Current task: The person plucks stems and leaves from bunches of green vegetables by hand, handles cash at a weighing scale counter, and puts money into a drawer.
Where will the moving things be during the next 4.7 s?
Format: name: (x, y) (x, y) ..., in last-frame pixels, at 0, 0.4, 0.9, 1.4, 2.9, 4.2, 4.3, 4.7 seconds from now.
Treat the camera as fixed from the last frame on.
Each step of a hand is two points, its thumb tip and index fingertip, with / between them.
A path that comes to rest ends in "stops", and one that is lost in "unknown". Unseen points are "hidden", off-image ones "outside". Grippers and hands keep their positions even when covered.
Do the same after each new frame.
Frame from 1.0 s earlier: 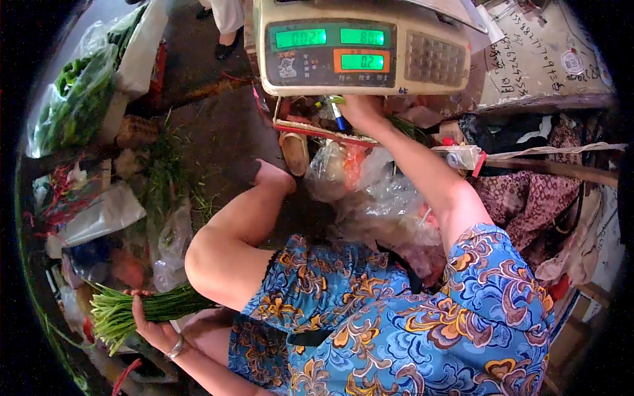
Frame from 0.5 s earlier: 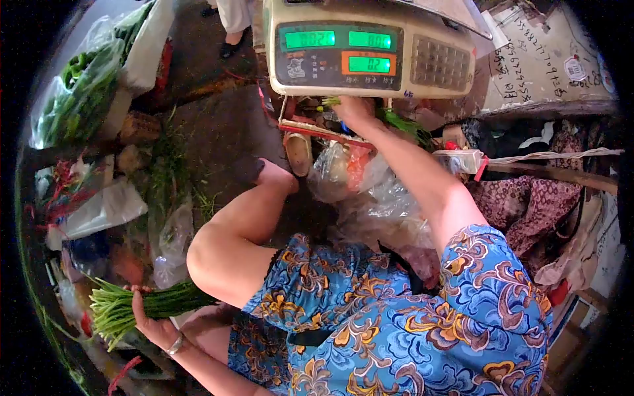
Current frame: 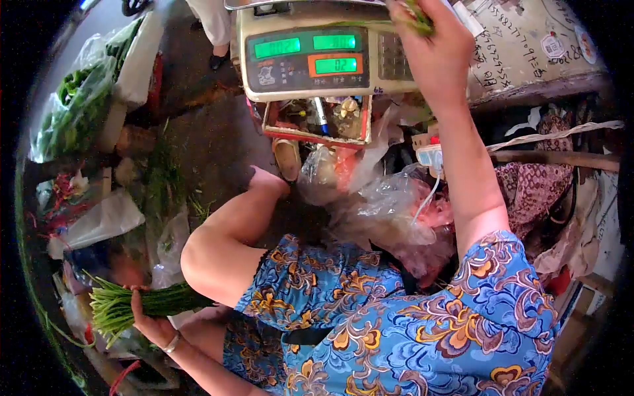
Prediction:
small bunch of green stems: (418, 18) (322, 131) (351, 117) (380, 102) hidden (360, 148) (351, 173) (375, 161)
right hand: (398, 16)/(406, 4) (314, 131)/(307, 117) (301, 115)/(303, 102) (349, 102)/(348, 87) (310, 102)/(313, 91) (349, 148)/(342, 139) (344, 175)/(340, 165) (351, 159)/(356, 156)

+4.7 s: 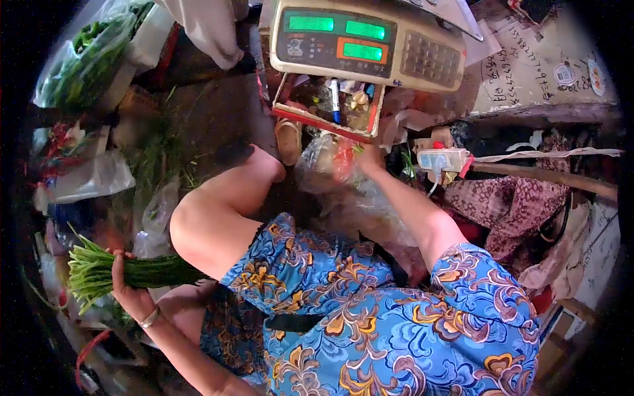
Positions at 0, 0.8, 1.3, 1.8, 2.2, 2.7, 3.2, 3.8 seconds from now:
large bunch of green stems: (126, 272) (126, 273) (126, 281) (107, 287) (95, 270) (89, 257) (99, 256) (102, 263)
small bunch of green stems: (376, 156) (346, 151) (388, 147) (175, 145) (97, 210) (107, 185) (101, 219) (120, 161)
left hand: (119, 260)/(114, 250) (119, 258)/(112, 249) (118, 265)/(112, 257) (106, 282)/(95, 261) (96, 268)/(89, 241) (89, 252)/(85, 228) (106, 255)/(100, 232) (98, 250)/(95, 243)
right hand: (353, 151)/(358, 149) (340, 156)/(338, 145) (363, 129)/(366, 123) (148, 136)/(140, 131) (75, 217)/(80, 202) (86, 193)/(95, 192) (73, 213)/(78, 215) (87, 110)/(91, 113)

